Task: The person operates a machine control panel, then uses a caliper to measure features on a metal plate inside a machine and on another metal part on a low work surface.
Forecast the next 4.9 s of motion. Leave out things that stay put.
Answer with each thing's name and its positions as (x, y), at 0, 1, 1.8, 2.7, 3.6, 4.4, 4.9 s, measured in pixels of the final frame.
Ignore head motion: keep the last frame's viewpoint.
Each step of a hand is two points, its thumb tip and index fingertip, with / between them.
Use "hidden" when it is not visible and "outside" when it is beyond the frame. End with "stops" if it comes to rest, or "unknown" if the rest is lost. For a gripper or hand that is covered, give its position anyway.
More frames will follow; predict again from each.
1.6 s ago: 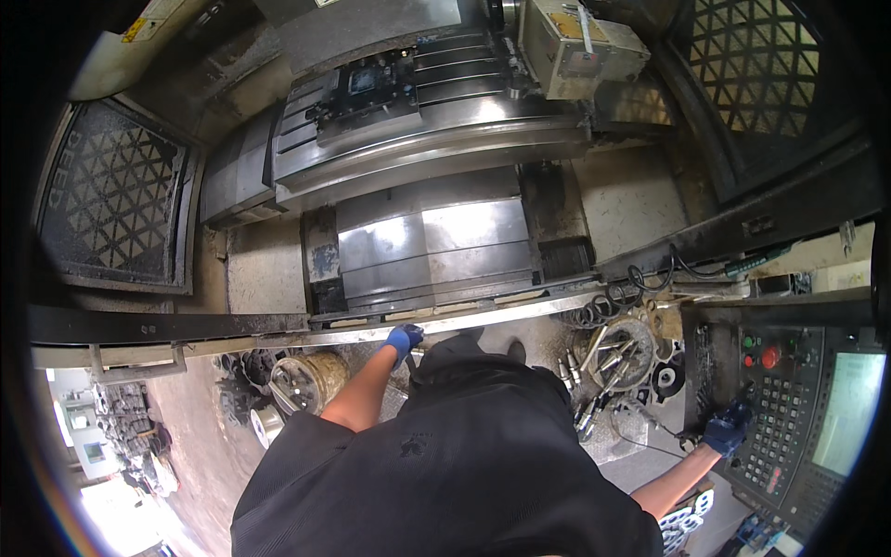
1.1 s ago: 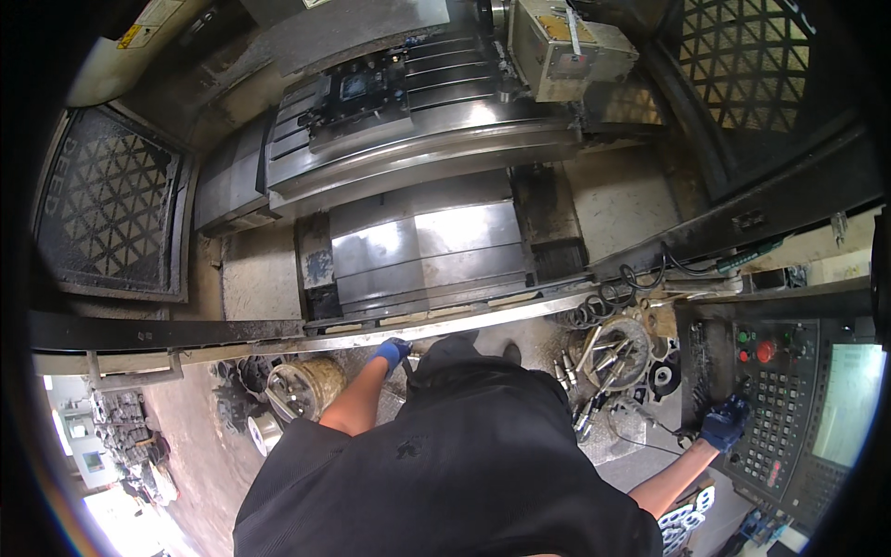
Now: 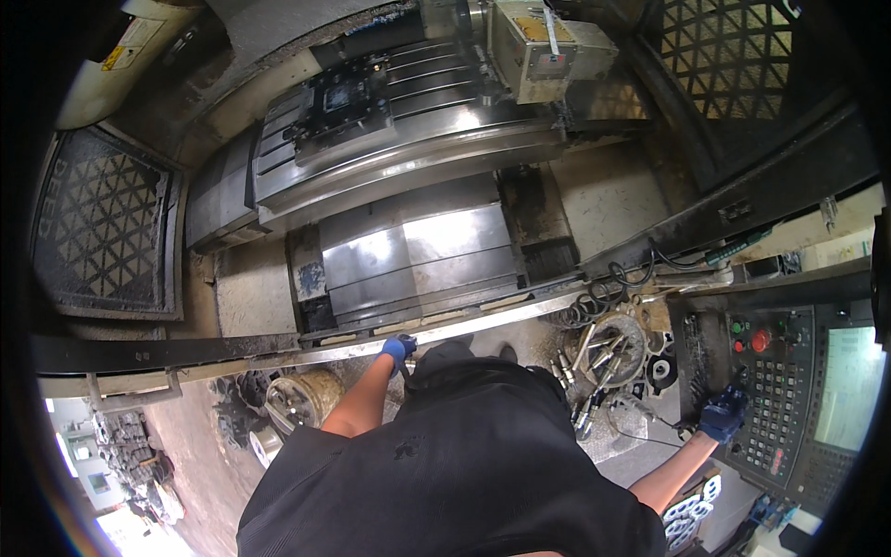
right hand: (721, 397)/(728, 391) (726, 400)/(736, 391) (742, 398)/(743, 384) (737, 400)/(738, 389) (735, 364)/(730, 375) (739, 365)/(739, 377) (734, 374)/(735, 380)

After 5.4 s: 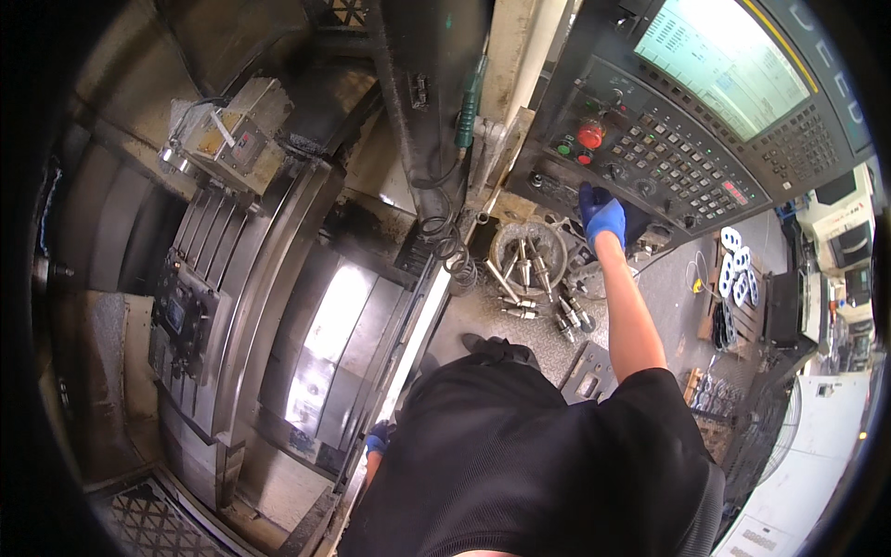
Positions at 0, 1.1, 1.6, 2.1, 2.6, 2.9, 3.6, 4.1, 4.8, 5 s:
left hand: (390, 420)/(393, 418) (391, 413)/(397, 414) (406, 414)/(405, 414) (396, 423)/(395, 422) (394, 410)/(397, 412) (388, 410)/(392, 411) (374, 389)/(378, 391) (377, 381)/(381, 385) stops
right hand: (584, 183)/(588, 193) (594, 158)/(583, 164) (600, 154)/(590, 159) (588, 161)/(576, 169) (606, 180)/(599, 182) (597, 187)/(599, 192) (638, 189)/(627, 191) (790, 154)/(775, 160) (625, 190)/(597, 197) (626, 189)/(597, 187)

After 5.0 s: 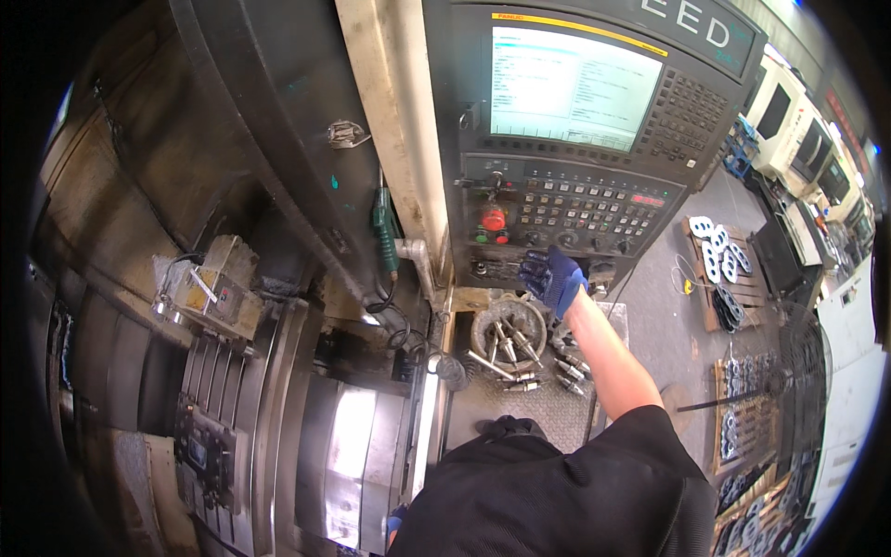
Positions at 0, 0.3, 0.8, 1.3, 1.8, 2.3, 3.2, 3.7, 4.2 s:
left hand: (401, 486)/(408, 489) (404, 494)/(411, 496) (411, 514)/(419, 513) (443, 503)/(447, 507) (434, 502)/(441, 506) (439, 507)/(447, 508) (436, 513)/(443, 515) (428, 518)/(434, 522) (425, 521)/(433, 525)
right hand: (552, 242)/(527, 252) (519, 255)/(512, 260) (494, 244)/(483, 246) (532, 214)/(519, 218) (529, 216)/(516, 222) (528, 215)/(516, 220) (525, 216)/(511, 222) (524, 217)/(511, 225) (516, 215)/(505, 224)

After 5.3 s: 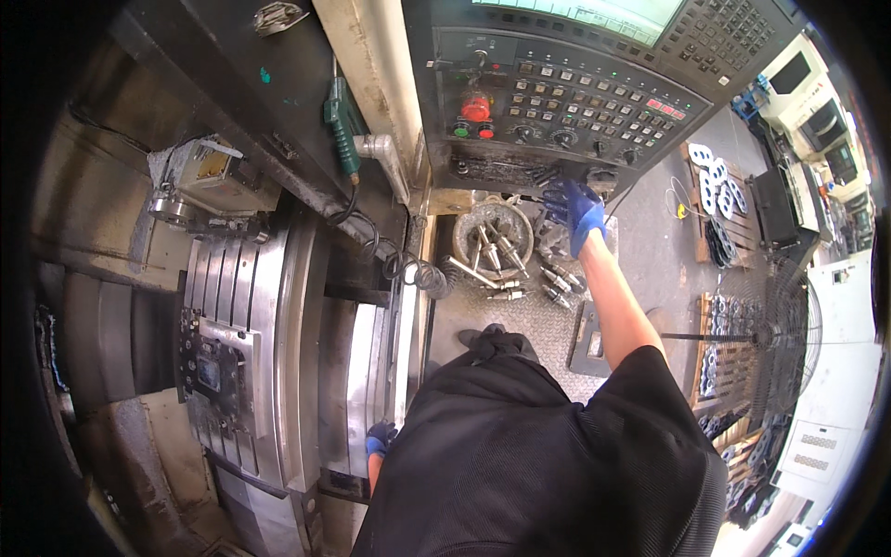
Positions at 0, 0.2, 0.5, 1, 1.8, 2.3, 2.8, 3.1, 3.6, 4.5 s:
left hand: (383, 418)/(388, 418) (385, 413)/(390, 412) (403, 426)/(407, 426) (436, 442)/(441, 442) (423, 446)/(430, 448) (443, 456)/(446, 458) (343, 438)/(358, 439) (316, 405)/(313, 410) (320, 407)/(314, 415) (318, 410)/(311, 427)
right hand: (564, 176)/(558, 177) (559, 163)/(556, 164) (513, 182)/(509, 184) (434, 290)/(441, 291) (421, 307)/(426, 312) (391, 335)/(400, 333) (415, 338)/(424, 337) (433, 324)/(443, 324) (453, 323)/(464, 324) (454, 325)/(464, 322)

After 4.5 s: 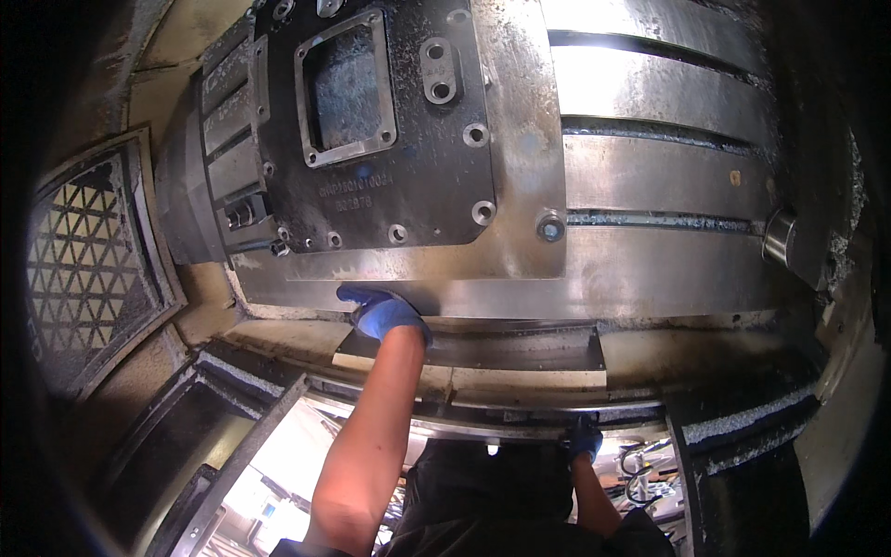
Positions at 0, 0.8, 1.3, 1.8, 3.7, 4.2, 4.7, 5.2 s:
steel vernier caliper: hidden hidden hidden hidden (748, 370) (668, 318) (703, 251) (726, 97)
left hand: (409, 311)/(373, 295) (393, 315)/(361, 289) (397, 303)/(362, 295) (407, 322)/(371, 285) (386, 278)/(390, 270) (402, 311)/(396, 296) (395, 296)/(397, 297) (379, 296)/(392, 291)
right hand: (572, 419)/(575, 423) (576, 418)/(577, 421) (574, 420)/(576, 417) (572, 421)/(572, 420) (725, 413)/(764, 389) (644, 356)/(642, 294) (765, 291)/(669, 110) unknown

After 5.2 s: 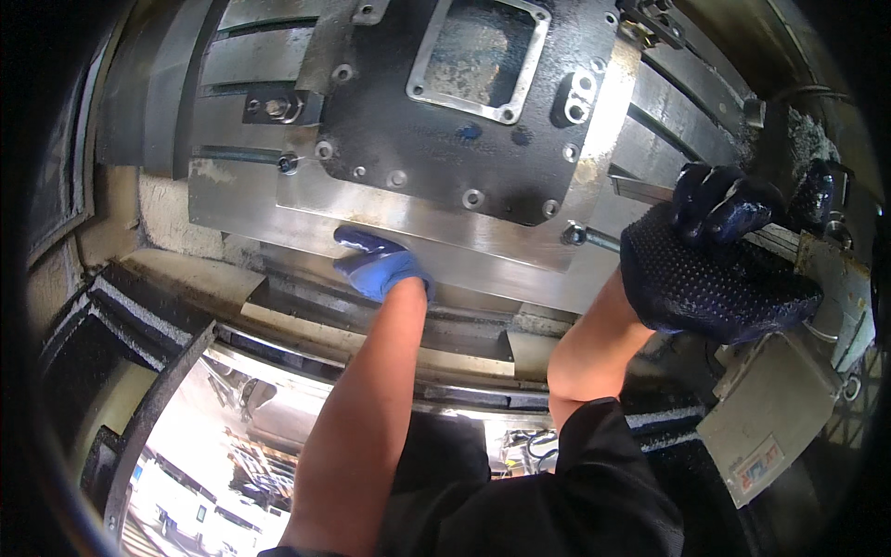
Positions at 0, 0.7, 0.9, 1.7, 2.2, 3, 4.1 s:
steel vernier caliper: (752, 231) (644, 326) (592, 329) (600, 194) (590, 183) (586, 167) (587, 162)
left hand: (348, 248)/(354, 246) (353, 240)/(329, 228) (403, 74)/(338, 48) (461, 4)/outside (454, 3)/outside outside (451, 3)/outside
right hand: (797, 316)/(808, 200) (634, 341)/(618, 311) (589, 344)/(575, 325) (601, 228)/(617, 185) (601, 218)/(612, 167) (599, 201)/(617, 158) (602, 197)/(615, 155)

